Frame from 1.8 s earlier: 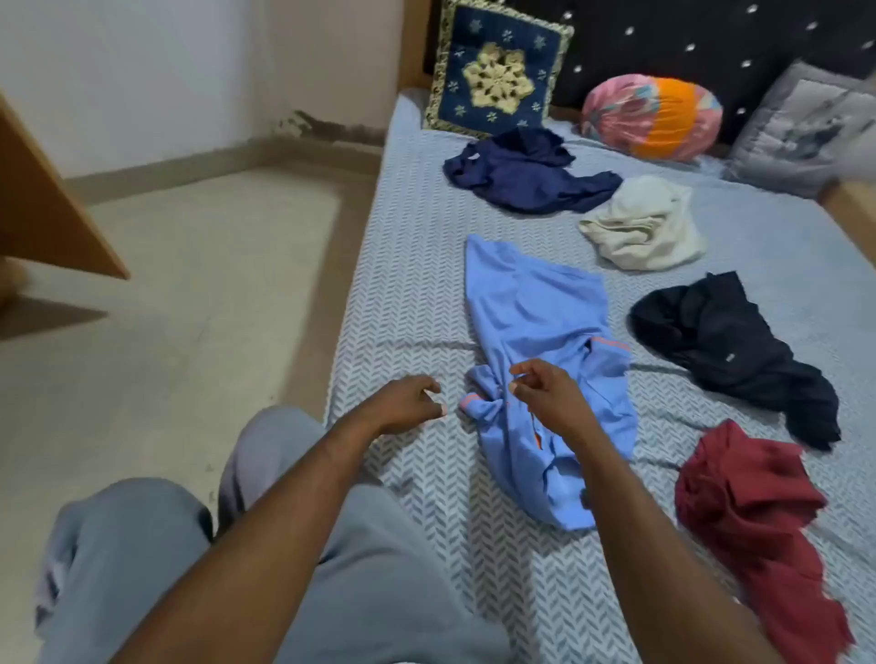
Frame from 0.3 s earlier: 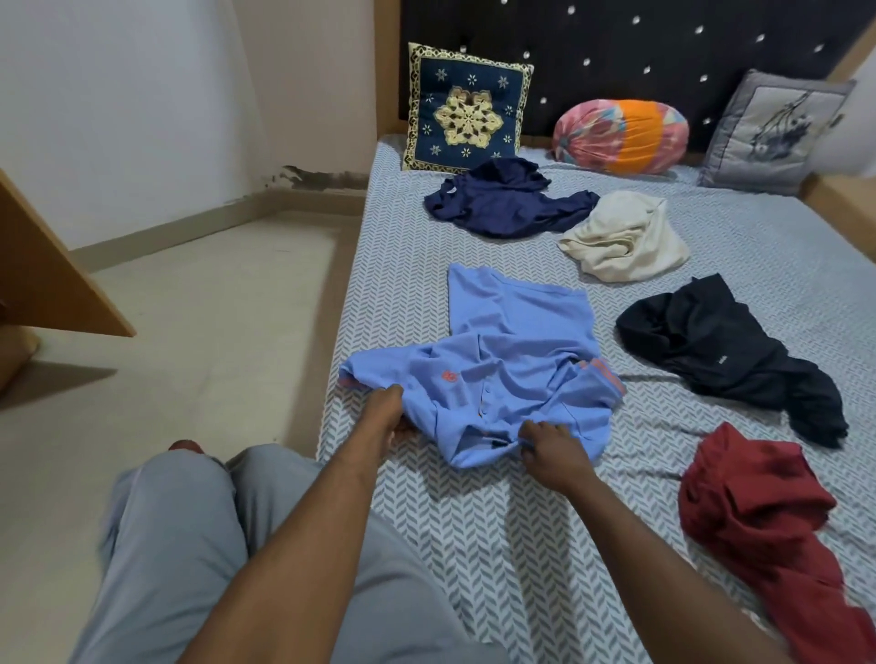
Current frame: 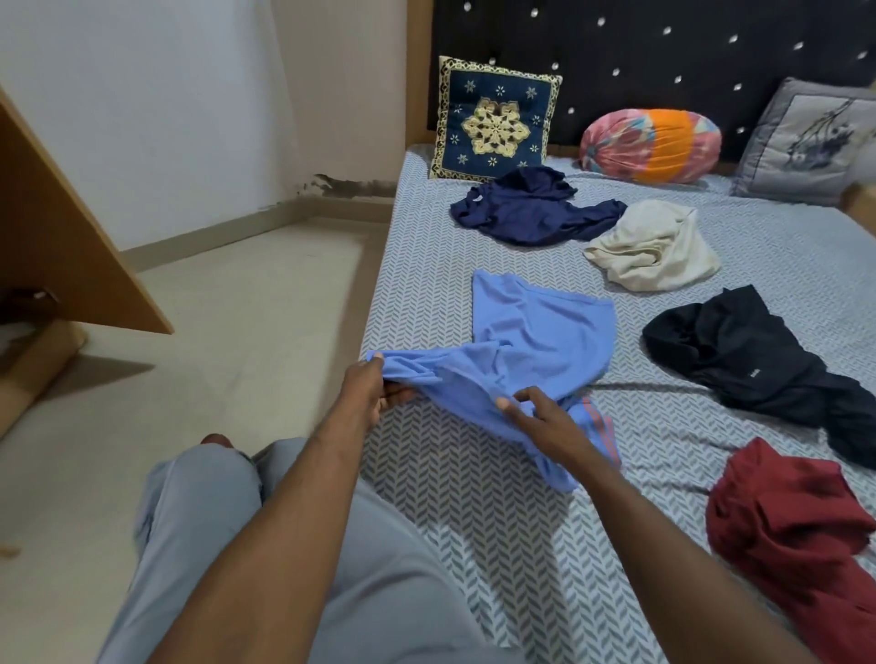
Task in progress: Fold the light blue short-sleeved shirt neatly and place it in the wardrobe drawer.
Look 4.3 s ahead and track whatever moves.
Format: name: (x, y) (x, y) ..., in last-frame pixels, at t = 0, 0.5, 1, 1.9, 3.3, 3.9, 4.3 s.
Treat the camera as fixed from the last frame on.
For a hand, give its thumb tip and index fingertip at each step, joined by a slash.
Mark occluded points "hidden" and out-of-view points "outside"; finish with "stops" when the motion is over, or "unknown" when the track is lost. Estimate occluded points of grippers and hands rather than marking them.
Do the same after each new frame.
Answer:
light blue short-sleeved shirt: (520, 359) (441, 359) (493, 307) (515, 352) (508, 356) (519, 373) (520, 370)
left hand: (382, 357)/(394, 364) (291, 297)/(313, 294) (489, 162)/(511, 178) (431, 417)/(432, 398) (374, 396)/(378, 391) (388, 417)/(405, 405) (363, 402)/(371, 382)
right hand: (500, 403)/(515, 409) (380, 431)/(384, 425) (538, 313)/(525, 316) (653, 403)/(657, 394) (603, 424)/(600, 421) (410, 420)/(410, 401) (399, 395)/(407, 407)

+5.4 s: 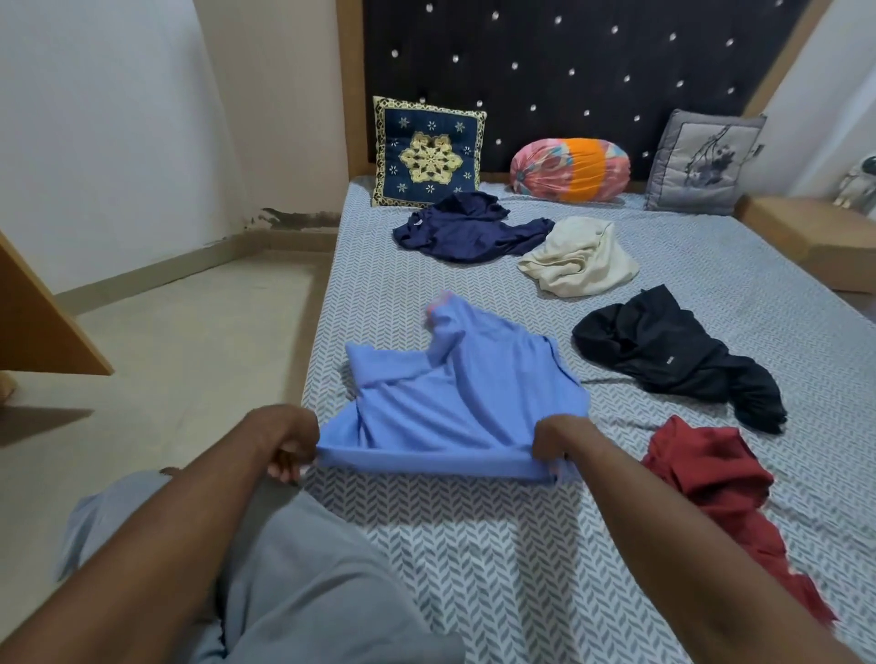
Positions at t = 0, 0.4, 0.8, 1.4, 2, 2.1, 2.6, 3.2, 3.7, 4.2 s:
light blue short-sleeved shirt: (458, 404) (456, 404) (459, 155) (442, 276) (428, 346) (423, 360) (428, 393) (437, 383) (441, 387) (444, 395)
left hand: (298, 457)/(288, 472) (345, 380)/(357, 387) (325, 74)/(340, 42) (329, 322)/(332, 311) (311, 415)/(318, 410) (311, 432)/(314, 423) (317, 503)/(315, 473) (426, 440)/(414, 397) (429, 449)/(427, 381) (440, 401)/(429, 365)
right hand: (541, 449)/(551, 451) (539, 421)/(538, 432) (592, 129)/(589, 110) (536, 317)/(536, 312) (533, 398)/(533, 397) (527, 415)/(529, 410) (526, 468)/(539, 456) (571, 438)/(583, 441) (587, 425)/(602, 430) (605, 406)/(602, 404)

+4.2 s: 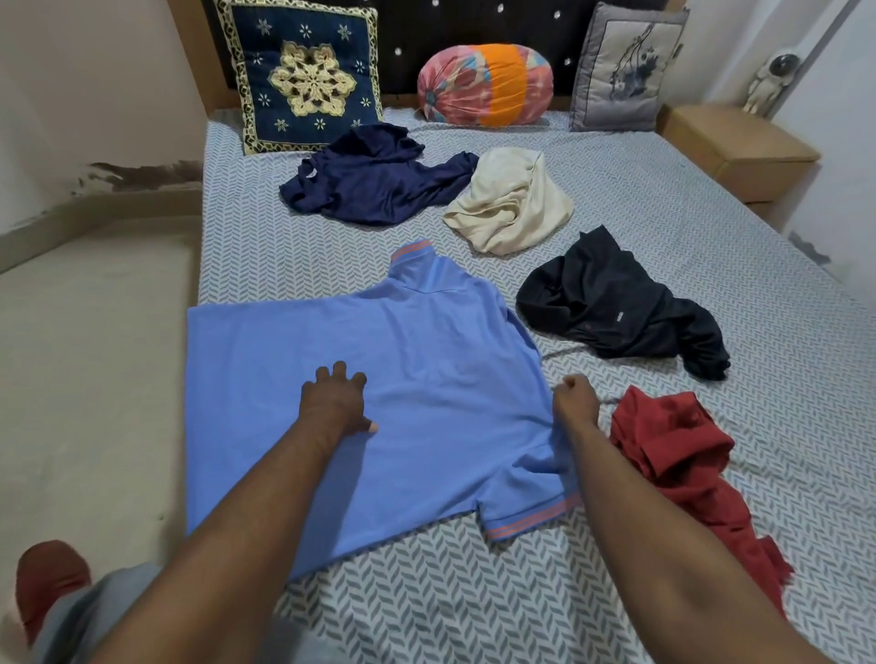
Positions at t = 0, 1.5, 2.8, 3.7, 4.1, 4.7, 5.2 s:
light blue short-sleeved shirt: (381, 404) (378, 402) (379, 433) (360, 371) (363, 371) stops
left hand: (376, 427)/(356, 379) (368, 428)/(350, 358) (227, 584)/(228, 564) (192, 447)/(188, 427) (316, 453)/(308, 414) (361, 462)/(359, 406) (368, 461)/(360, 399)
right hand: (563, 391)/(560, 386) (560, 378)/(580, 372) (500, 509)/(495, 511) (456, 370)/(448, 377) (440, 420)/(466, 390) (544, 297)/(541, 277) (555, 384)/(559, 378)

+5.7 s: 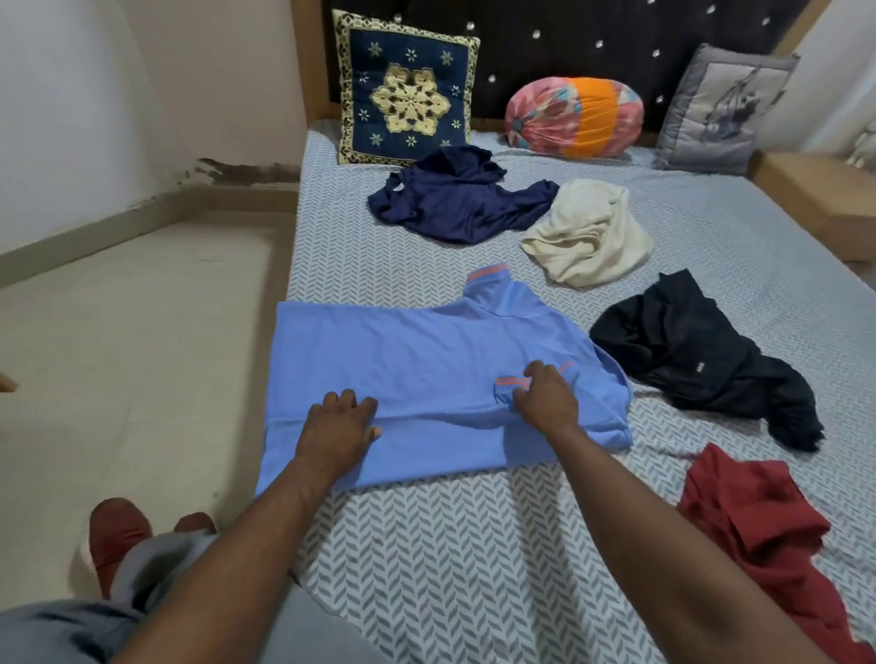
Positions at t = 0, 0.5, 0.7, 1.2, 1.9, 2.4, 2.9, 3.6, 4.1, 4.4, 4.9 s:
light blue short-sleeved shirt: (438, 387) (427, 394) (422, 396) (428, 399) (434, 410) (437, 409) (442, 417) (433, 410) stops
left hand: (375, 439)/(364, 416) (315, 332)/(317, 299) (291, 305)/(299, 291) (263, 360)/(283, 356) (352, 412)/(346, 360) (417, 451)/(399, 382) (419, 456)/(401, 381) (415, 457)/(401, 360) stops
right hand: (520, 390)/(529, 378) (470, 321)/(459, 292) (470, 317)/(466, 301) (500, 342)/(495, 344) (465, 382)/(485, 357) (544, 344)/(571, 336) (585, 367)/(606, 365) (567, 349)/(571, 335) (563, 369)/(574, 354) (563, 366)/(569, 341) (554, 363)/(565, 343)

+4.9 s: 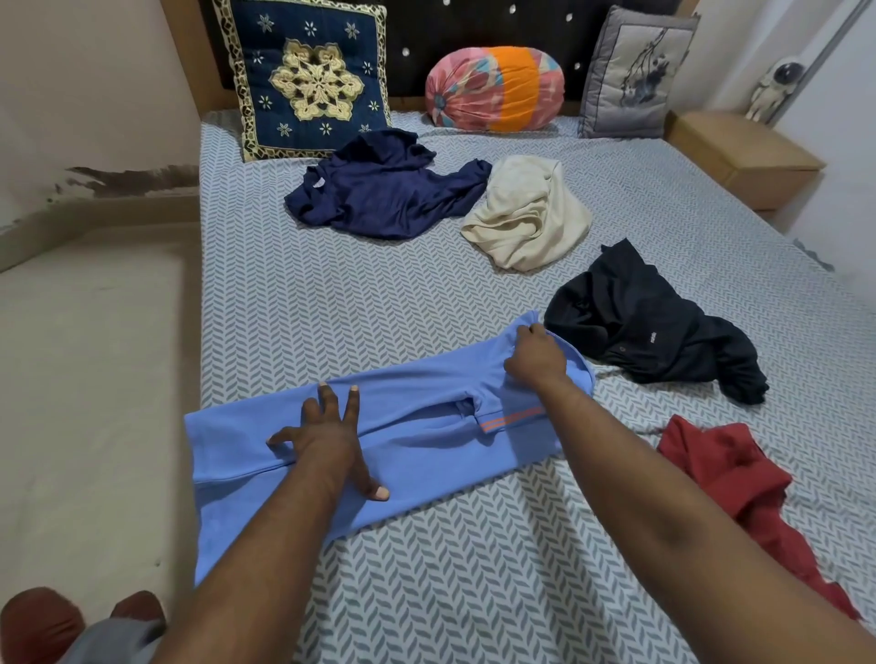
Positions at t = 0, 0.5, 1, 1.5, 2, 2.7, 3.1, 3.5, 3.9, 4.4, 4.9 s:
light blue short-sleeved shirt: (400, 435) (399, 433) (410, 439) (422, 433) (441, 431) (449, 424) (444, 427) stops
left hand: (387, 500)/(353, 386) (388, 495)/(350, 386) (318, 500)/(275, 442) (222, 553)/(211, 557) (251, 550)/(251, 542) (281, 532)/(261, 477) (291, 532)/(280, 471) (319, 528)/(318, 482) (306, 538)/(296, 499) (320, 551)/(307, 513) (318, 517)/(257, 480)
right hand: (518, 361)/(526, 337) (532, 379)/(536, 377) (438, 417)/(435, 402) (183, 470)/(231, 433) (225, 434)/(261, 423) (239, 408)/(260, 406) (274, 388)/(275, 393) (290, 409)/(312, 388) (294, 447)/(279, 427) (285, 416)/(294, 400) (286, 413)/(290, 383)

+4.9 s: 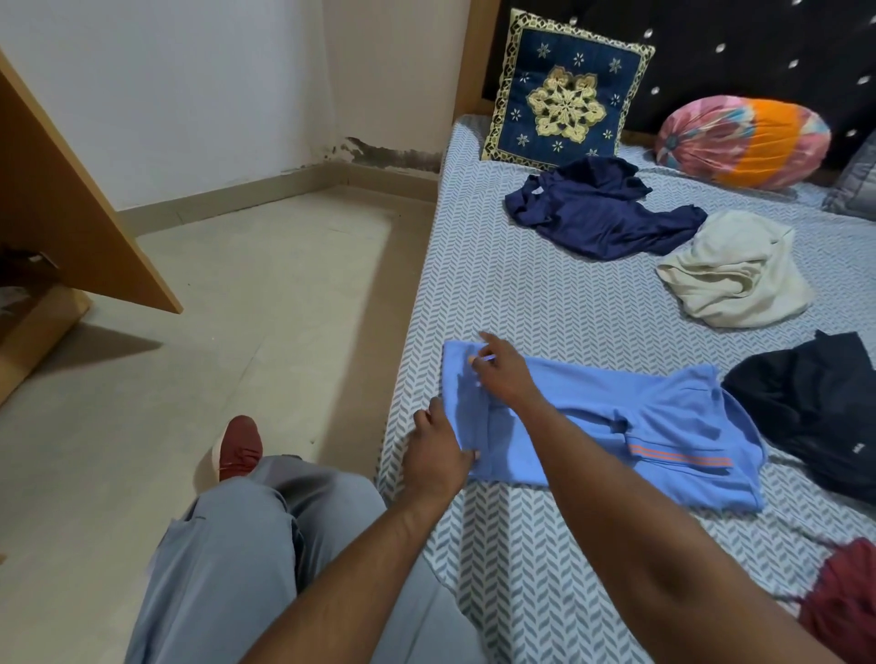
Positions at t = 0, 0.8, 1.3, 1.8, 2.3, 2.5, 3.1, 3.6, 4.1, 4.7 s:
light blue short-sleeved shirt: (600, 427) (599, 430) (527, 444) (549, 420) (585, 438) (582, 437) (552, 441) (494, 444) (486, 437) (478, 430)
left hand: (476, 452)/(439, 404) (472, 461)/(453, 449) (356, 445)/(346, 439) (515, 506)/(505, 419) (545, 464)/(521, 428) (532, 458)/(510, 401) (481, 451)/(484, 402) (488, 457)/(474, 430) (549, 461)/(539, 452) (525, 437)/(524, 432)
right hand: (472, 364)/(478, 342) (449, 388)/(469, 353) (355, 376)/(370, 362) (569, 397)/(573, 348) (640, 431)/(640, 386) (643, 444)/(659, 391) (637, 478)/(661, 423) (584, 425)/(588, 406) (598, 411)/(592, 398) (576, 416)/(563, 412)

